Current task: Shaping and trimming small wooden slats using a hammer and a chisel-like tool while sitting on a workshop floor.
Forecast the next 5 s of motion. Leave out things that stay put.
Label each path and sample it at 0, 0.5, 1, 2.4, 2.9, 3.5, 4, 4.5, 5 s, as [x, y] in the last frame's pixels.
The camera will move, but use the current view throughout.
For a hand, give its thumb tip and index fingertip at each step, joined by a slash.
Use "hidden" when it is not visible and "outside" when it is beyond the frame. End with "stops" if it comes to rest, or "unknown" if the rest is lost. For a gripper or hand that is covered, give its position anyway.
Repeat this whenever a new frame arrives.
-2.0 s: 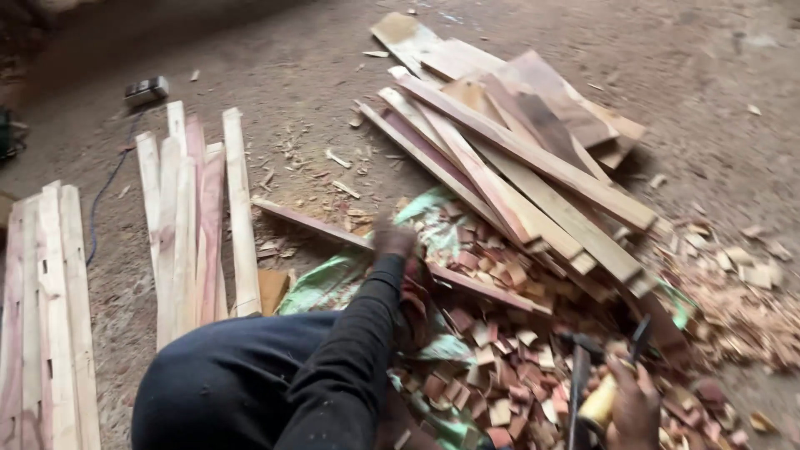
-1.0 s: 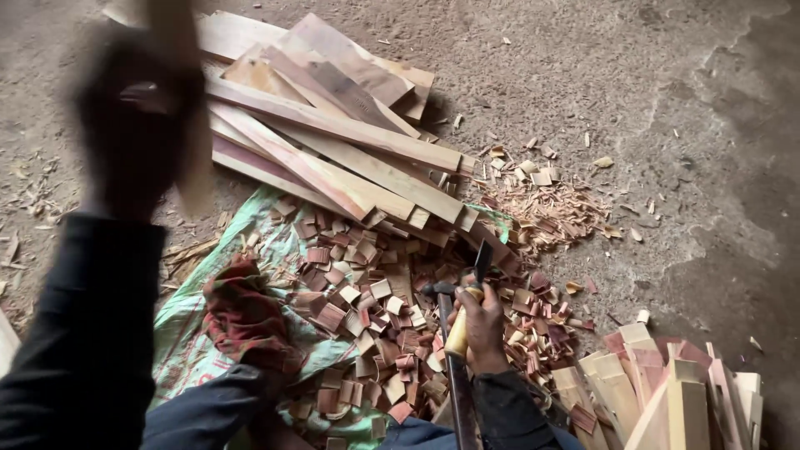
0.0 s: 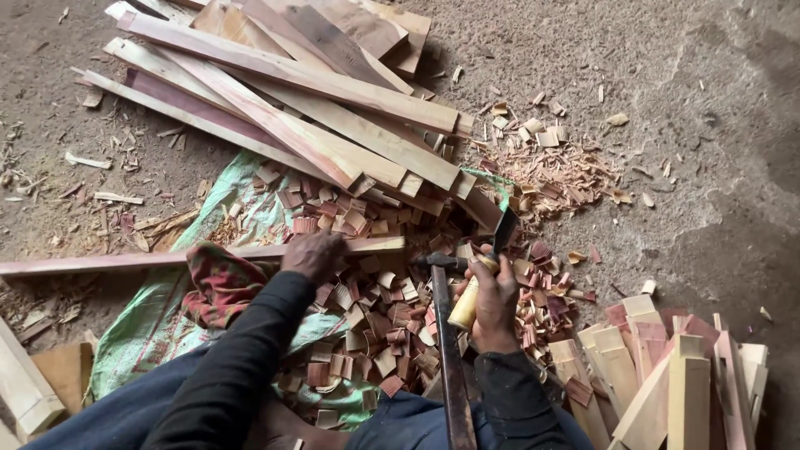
long pinkish wooden slat: [188, 259] [197, 259] [164, 278] stops
chisel with pale yellow handle: [482, 273] [471, 270] [387, 210] [406, 231] [416, 225] [409, 250] [397, 224] [383, 215] [387, 216]
ball-peen hammer with dark handle: [448, 335] [448, 335] [455, 331] [438, 251] [497, 238] [439, 260] [471, 278] [463, 284] [463, 287]
left hand: [340, 250]/[338, 249] [346, 257]/[352, 250] [407, 208]/[403, 187] [426, 227]/[430, 203] [440, 236]/[436, 206] [426, 238]/[433, 210] [422, 214]/[412, 201] [413, 197]/[397, 208] [417, 200]/[404, 207]
right hand: [471, 260]/[479, 252] [461, 262]/[462, 252] [447, 302]/[459, 292] [464, 279]/[473, 248] [468, 270]/[473, 254] [469, 284]/[467, 259] [455, 284]/[467, 282] [446, 286]/[457, 284] [446, 291]/[454, 282]

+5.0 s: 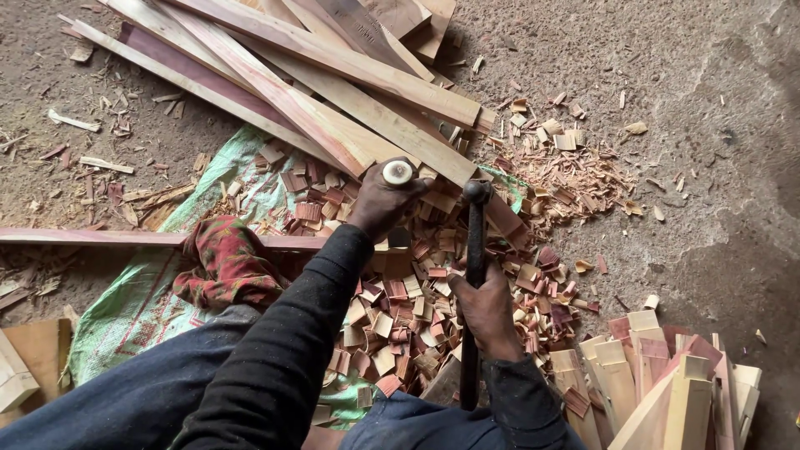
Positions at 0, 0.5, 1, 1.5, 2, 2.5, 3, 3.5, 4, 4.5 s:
chisel with pale yellow handle: [398, 195] [400, 193] [408, 223] [419, 219] [410, 232] [395, 234] [396, 189] [399, 195] [408, 205] [400, 227]
ball-peen hammer with dark handle: [475, 275] [482, 266] [468, 239] [484, 252] [452, 253] [435, 258] [481, 270] [473, 269] [470, 234] [450, 239]
left hand: [431, 182]/[416, 188] [427, 186]/[415, 174] [431, 220]/[423, 188] [438, 230]/[445, 212] [425, 230]/[431, 205] [417, 239]/[420, 215] [435, 186]/[414, 167] [435, 191]/[420, 198] [428, 215]/[428, 205] [416, 223]/[413, 204]
right hand: [449, 278]/[458, 270] [460, 277]/[466, 267] [487, 267]/[487, 250] [474, 269]/[486, 246] [473, 276]/[477, 269] [440, 279]/[447, 260] [456, 272]/[470, 278] [450, 275]/[463, 278] [476, 255]/[478, 233] [463, 268]/[465, 242]

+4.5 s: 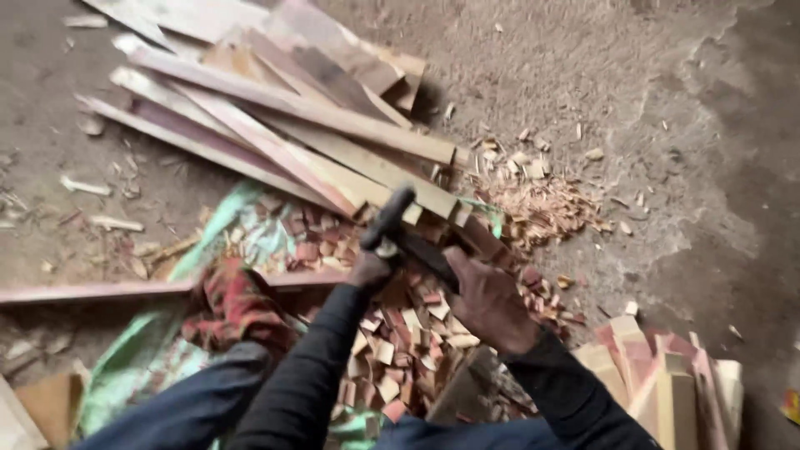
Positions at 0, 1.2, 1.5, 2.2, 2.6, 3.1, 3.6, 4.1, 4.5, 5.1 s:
chisel with pale yellow handle: [384, 252] [386, 229] [388, 240] [373, 252] [369, 224] [368, 225] [372, 227] [373, 254] [373, 261] [366, 245]
ball-peen hammer with dark handle: [429, 257] [458, 291] [569, 271] [428, 265] [465, 295] [462, 290] [461, 290] [423, 265] [423, 269] [447, 261]
left hand: [399, 247]/[395, 229] [416, 224]/[405, 229] [419, 233]/[411, 239] [402, 258]/[398, 231] [396, 206]/[386, 214] [395, 207]/[384, 215] [398, 210]/[390, 218] [395, 242]/[398, 225] [398, 245]/[402, 220] [386, 244]/[388, 235]
right hand: [444, 284]/[443, 259] [440, 307]/[446, 296] [493, 282]/[509, 269] [436, 294]/[439, 280] [443, 301]/[450, 295] [440, 299]/[446, 294] [439, 299]/[447, 291] [497, 252]/[489, 255] [465, 273]/[461, 254] [443, 273]/[442, 263]

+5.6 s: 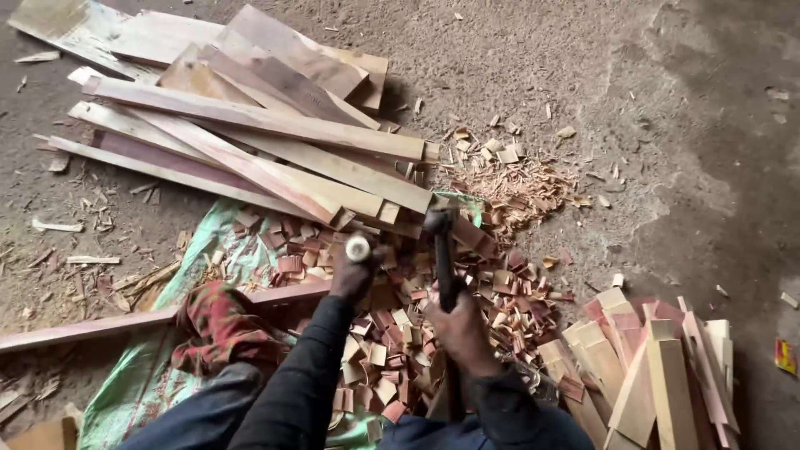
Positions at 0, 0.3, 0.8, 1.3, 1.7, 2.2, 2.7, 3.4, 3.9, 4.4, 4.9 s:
long pinkish wooden slat: [172, 314] [172, 314] [149, 326] [166, 307] [162, 301] [142, 333] stops
chisel with pale yellow handle: [359, 256] [360, 251] [421, 305] [419, 308] [419, 305] [422, 303] [346, 243] [350, 247] [341, 245] [376, 255] [378, 259]
ball-peen hammer with dark handle: [446, 288] [432, 328] [421, 361] [421, 361] [421, 361] [421, 361] [422, 353] [427, 355] [431, 341] [455, 263] [411, 290]
left hand: [386, 248]/[376, 248] [382, 238]/[380, 237] [322, 291]/[310, 276] [322, 306]/[319, 268] [327, 299]/[315, 282] [359, 312]/[355, 285] [375, 225]/[364, 229] [378, 227]/[367, 234] [361, 222]/[353, 228] [403, 251]/[389, 251] [400, 268]/[391, 242]
right hand: [428, 297]/[437, 286] [424, 311]/[429, 311] [409, 291]/[420, 282] [405, 295]/[411, 293] [404, 292]/[412, 291] [414, 286]/[413, 280] [407, 338]/[425, 311] [411, 346]/[428, 316] [417, 334]/[426, 309] [440, 290]/[457, 268] [432, 302]/[429, 277]

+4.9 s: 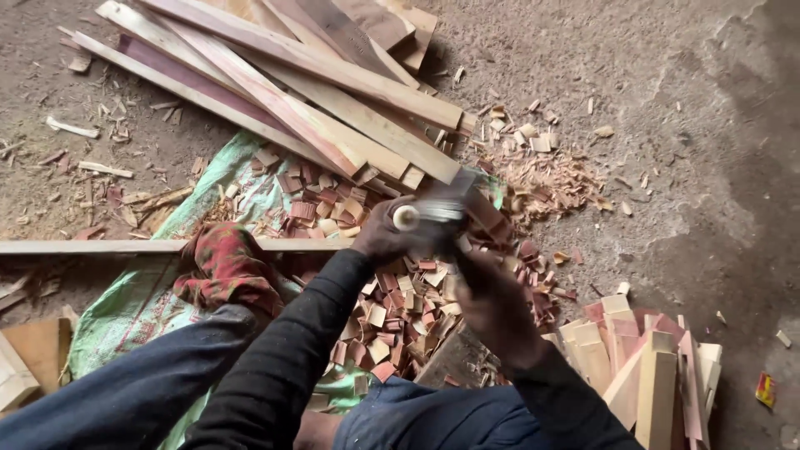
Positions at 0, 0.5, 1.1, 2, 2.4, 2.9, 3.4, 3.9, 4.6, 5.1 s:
chisel with pale yellow handle: [404, 224] [389, 233] [406, 217] [378, 199] [375, 203] [369, 203] [377, 206] [376, 215] [368, 222] [375, 224]
ball-peen hammer with dark handle: [465, 260] [437, 254] [496, 241] [474, 275] [466, 275] [466, 278] [485, 248] [456, 230] [428, 231] [444, 301]
left hand: [425, 237]/[419, 209] [407, 236]/[402, 204] [429, 225]/[423, 214] [412, 179]/[397, 187] [407, 181]/[392, 191] [399, 183]/[387, 190] [408, 196]/[395, 199] [401, 215]/[396, 195] [381, 212]/[375, 193] [392, 233]/[385, 221]
right hand: [465, 276]/[468, 252] [457, 278]/[459, 270] [469, 271]/[479, 268] [451, 274]/[464, 267] [443, 278]/[454, 271] [442, 280]/[453, 272] [458, 279]/[469, 272] [452, 266]/[463, 242] [413, 260]/[434, 235] [428, 283]/[433, 280]

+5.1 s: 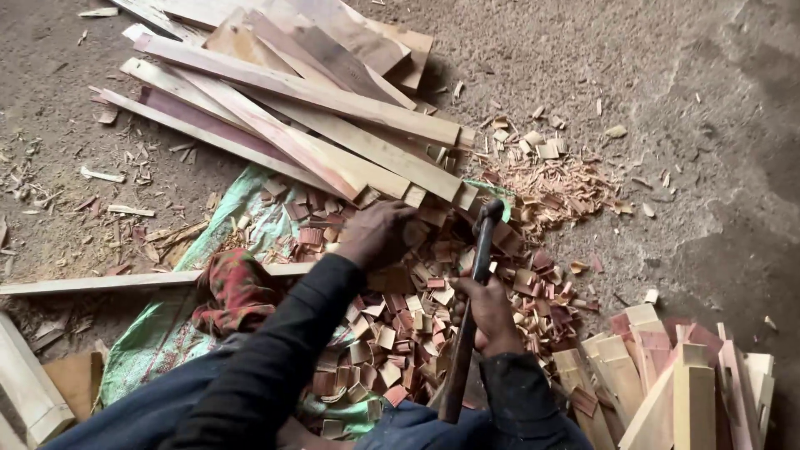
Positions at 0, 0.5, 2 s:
long pinkish wooden slat: [194, 278] [209, 268] [253, 241]
chisel with pale yellow handle: [398, 229] [306, 248] [486, 276]
left hand: [415, 236]/[407, 225] [359, 255]/[359, 257] [367, 242]/[363, 236]
right hand: [456, 281]/[461, 278] [454, 287]/[462, 281] [472, 265]/[478, 258]

